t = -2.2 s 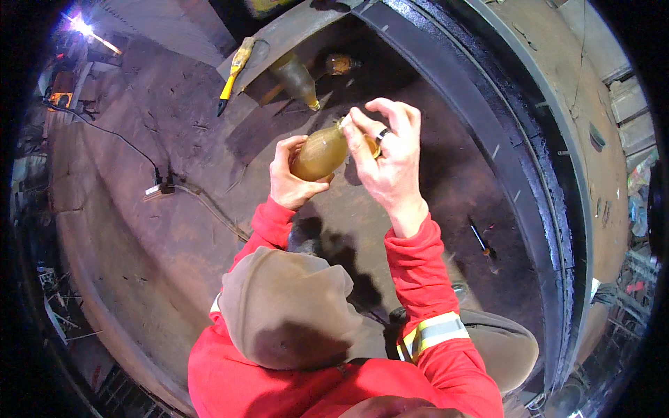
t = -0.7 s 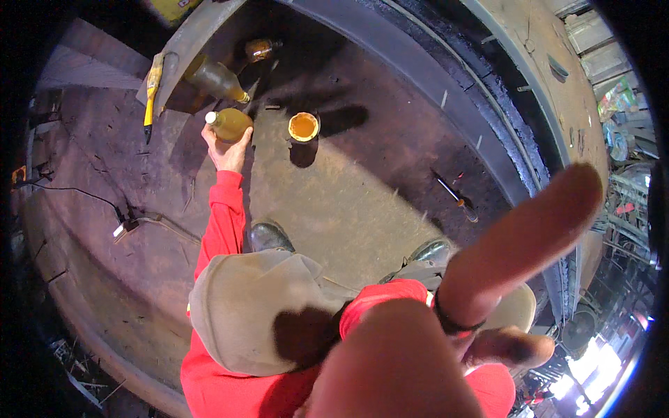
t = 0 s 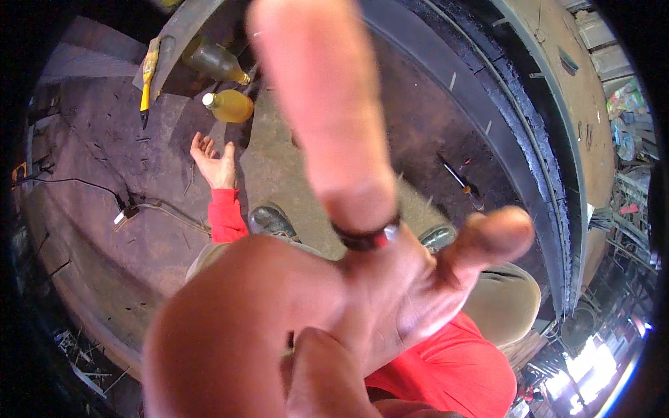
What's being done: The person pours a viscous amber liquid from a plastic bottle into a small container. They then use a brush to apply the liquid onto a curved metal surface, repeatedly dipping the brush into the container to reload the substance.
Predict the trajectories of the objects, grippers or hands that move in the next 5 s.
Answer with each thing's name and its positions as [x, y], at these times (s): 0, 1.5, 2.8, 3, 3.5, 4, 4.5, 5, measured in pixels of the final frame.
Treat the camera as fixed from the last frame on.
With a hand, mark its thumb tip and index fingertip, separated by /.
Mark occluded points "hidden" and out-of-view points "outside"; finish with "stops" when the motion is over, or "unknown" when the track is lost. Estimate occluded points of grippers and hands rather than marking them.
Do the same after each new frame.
small dark cup with amber-crusted rim: hidden [312, 109] [317, 108] [322, 105] [332, 80] [402, 61] [464, 60] [471, 37]
yellow-handled paintbrush: [147, 78] [145, 79] [97, 57] [87, 62] [136, 35] [575, 41] hidden outside
left hand: [229, 143]/[198, 134] [146, 107]/[137, 97] [78, 55]/[83, 66] unknown
right hand: [469, 275]/[363, 75] [306, 127]/[330, 97] [303, 122]/[315, 98] [304, 118]/[321, 97] [311, 100]/[334, 59] [415, 89]/[458, 33] [506, 98]/[540, 52] [502, 55]/[537, 21]

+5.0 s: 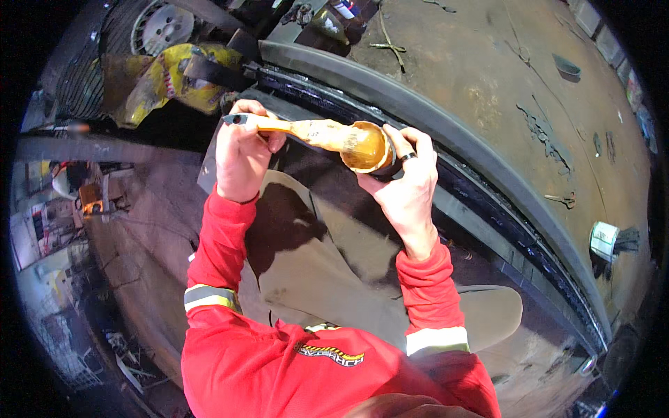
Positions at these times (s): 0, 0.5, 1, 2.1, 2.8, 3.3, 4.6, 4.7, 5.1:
small dark cup with amber-crusted rim: [370, 149] [343, 121] [344, 123] [313, 135] [330, 117] [331, 97] [409, 88] [418, 98] [453, 145]
yellow-handled paintbrush: [293, 127] [267, 95] [268, 111] [238, 127] [195, 118] [238, 116] [233, 113] [255, 119] [265, 105]
left hand: [245, 124]/[258, 112] [238, 96]/[247, 82] [230, 115]/[239, 101] [206, 154]/[204, 136] [177, 151]/[181, 138] [206, 150]/[220, 127] [227, 139]/[226, 118] [251, 141]/[248, 126] [265, 116]/[259, 108]
right hand: [364, 175]/[387, 128] [336, 146]/[356, 99] [334, 147]/[357, 108] [305, 168]/[316, 125] [315, 148]/[337, 117] [314, 131]/[339, 96] [383, 113]/[408, 87] [392, 123]/[415, 94] [430, 168]/[449, 139]

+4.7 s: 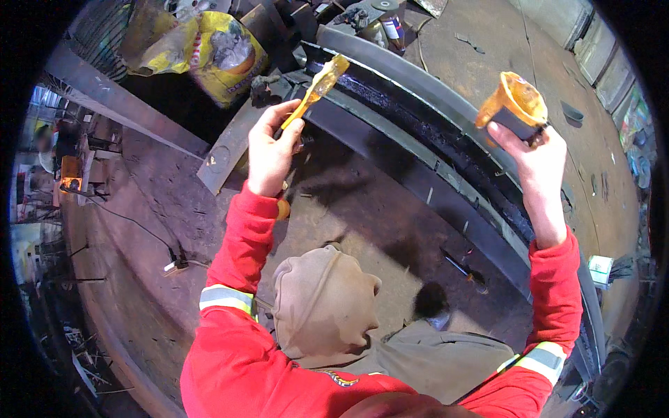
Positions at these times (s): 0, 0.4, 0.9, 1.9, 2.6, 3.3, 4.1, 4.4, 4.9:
small dark cup with amber-crusted rim: [516, 108] [538, 158] [532, 163] [527, 160] [525, 161] [526, 163] [528, 164] [530, 169] [532, 169]
yellow-handled paintbrush: [313, 96] [317, 89] [337, 99] [289, 78] [293, 61] [299, 80] [343, 96] [399, 135] [356, 98]
left hand: [301, 121]/[299, 104] [315, 102]/[307, 93] [328, 113]/[327, 103] [289, 85]/[283, 80] [289, 63]/[289, 64] [301, 82]/[295, 79] [341, 103]/[335, 97] [384, 142]/[384, 132] [350, 112]/[345, 107]
right hand: [493, 126]/[507, 106] [516, 179]/[531, 153] [510, 182]/[525, 162] [512, 173]/[523, 154] [512, 171]/[523, 155] [509, 176]/[522, 159] [513, 177]/[525, 160] stops

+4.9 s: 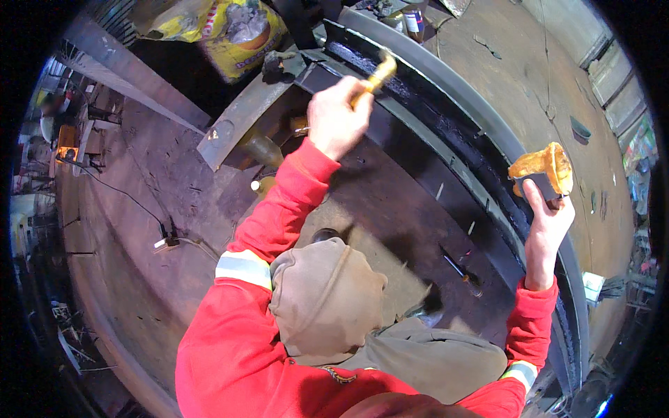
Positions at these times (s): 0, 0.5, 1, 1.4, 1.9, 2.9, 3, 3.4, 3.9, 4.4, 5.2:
small dark cup with amber-crusted rim: [542, 176] [542, 173] [541, 171] [544, 173] [541, 171] [547, 184] [545, 183] [543, 183] [544, 182] [540, 181] [502, 195]
yellow-handled paintbrush: [372, 83] [298, 47] [324, 31] [322, 7] [323, 47] [357, 77] [397, 98] [335, 64] [310, 57] [295, 34] [516, 175]
left hand: [364, 97]/[359, 90] [300, 56]/[293, 51] [313, 35]/[314, 27] [312, 9]/[305, 9] [310, 46]/[303, 42] [354, 87]/[349, 83] [388, 110]/[383, 104] [333, 69]/[327, 67] [316, 62]/[307, 61] [305, 39]/[294, 40] [502, 162]/[511, 150]
right hand: [526, 183]/[539, 169] [525, 181]/[539, 170] [522, 182]/[537, 168] [525, 181]/[540, 168] [522, 181]/[536, 167] [529, 193]/[545, 180] [527, 191]/[544, 178] [525, 192]/[541, 179] [522, 193]/[542, 174] [521, 192]/[541, 173] [482, 217]/[513, 183]

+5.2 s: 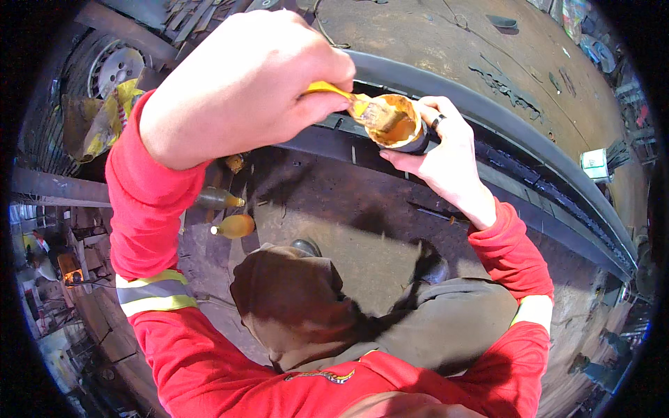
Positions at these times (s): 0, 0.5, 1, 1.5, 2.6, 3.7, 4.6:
small dark cup with amber-crusted rim: [397, 124] [394, 115] [408, 105] [411, 106] [472, 78] [485, 99] [491, 110]
yellow-handled paintbrush: [350, 101] [320, 91] [314, 86] [229, 20] [287, 117] [271, 110] [264, 112]
left hand: [323, 102]/[326, 85] [291, 93]/[294, 87] [289, 103]/[291, 91] [210, 42]/[222, 29] [279, 139]/[276, 131] [270, 130]/[265, 122] [270, 127]/[264, 124]
right hand: [391, 157]/[401, 106] [389, 149]/[404, 105] [397, 135]/[414, 103] [391, 137]/[414, 104] [447, 94]/[463, 74] [462, 121]/[477, 93] [464, 135]/[481, 105]

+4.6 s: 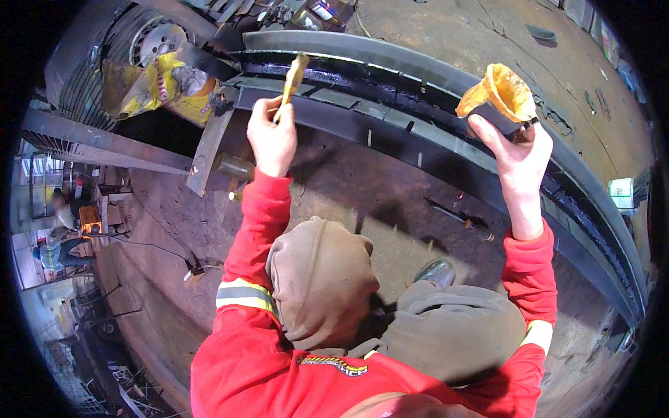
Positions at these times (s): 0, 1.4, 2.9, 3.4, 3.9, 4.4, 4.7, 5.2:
small dark cup with amber-crusted rim: [501, 99] [495, 103] [482, 102] [481, 103] [475, 102] [471, 116] [464, 118] [463, 120]
yellow-handled paintbrush: [289, 90] [352, 108] [268, 85] [312, 94] [277, 62] [231, 52] [231, 59] [241, 68]
left hand: [292, 104]/[288, 101] [343, 113]/[339, 109] [267, 95]/[263, 92] [303, 107]/[300, 101] [267, 64]/[262, 57] [227, 63]/[225, 59] [229, 75]/[227, 71] [230, 72]/[228, 68]
right hand: [471, 122]/[492, 94] [466, 127]/[489, 102] [460, 119]/[478, 97] [459, 121]/[476, 99] [454, 121]/[473, 92] [445, 139]/[469, 107] [441, 144]/[462, 111] [440, 144]/[461, 112]

